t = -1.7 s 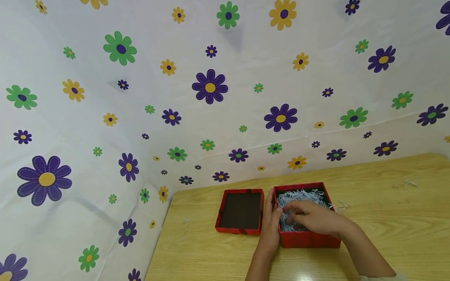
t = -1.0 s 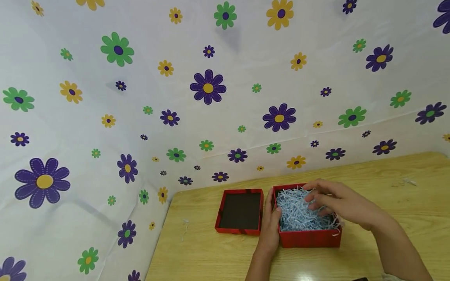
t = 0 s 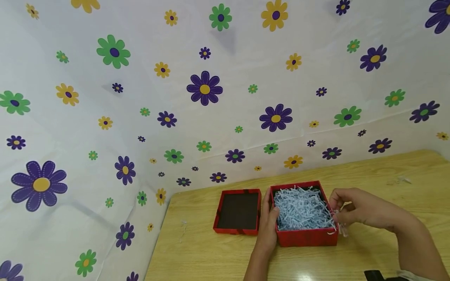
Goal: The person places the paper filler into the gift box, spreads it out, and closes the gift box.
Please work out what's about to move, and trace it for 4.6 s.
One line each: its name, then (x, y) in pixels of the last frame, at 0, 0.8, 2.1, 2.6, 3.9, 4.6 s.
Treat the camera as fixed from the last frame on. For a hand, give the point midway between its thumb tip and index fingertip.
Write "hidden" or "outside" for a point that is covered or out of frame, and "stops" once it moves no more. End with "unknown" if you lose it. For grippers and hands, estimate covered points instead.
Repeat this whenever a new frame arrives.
right hand: (329, 211) (299, 209) (279, 207) (291, 194) (305, 183) (322, 194)

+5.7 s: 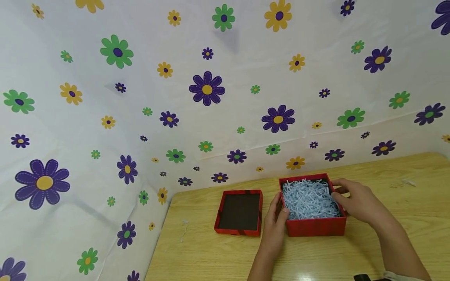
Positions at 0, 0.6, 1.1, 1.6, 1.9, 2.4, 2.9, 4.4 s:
red box lid with ribbon bow: (239, 212) (239, 212) (239, 212) (240, 211) (238, 200) (269, 185) (295, 185) (311, 189)
left hand: (282, 197) (233, 189) (211, 200) (218, 202) (217, 193) (242, 188) (266, 190) (283, 188)
right hand: (329, 188) (307, 179) (255, 218) (253, 222) (255, 214) (294, 185) (320, 182) (328, 180)

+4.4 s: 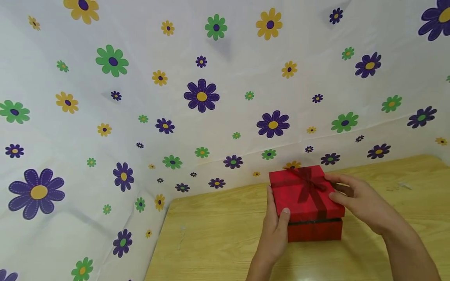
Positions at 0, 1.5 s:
red box lid with ribbon bow: (306, 194) (302, 203)
left hand: (279, 192) (277, 203)
right hand: (324, 184) (317, 195)

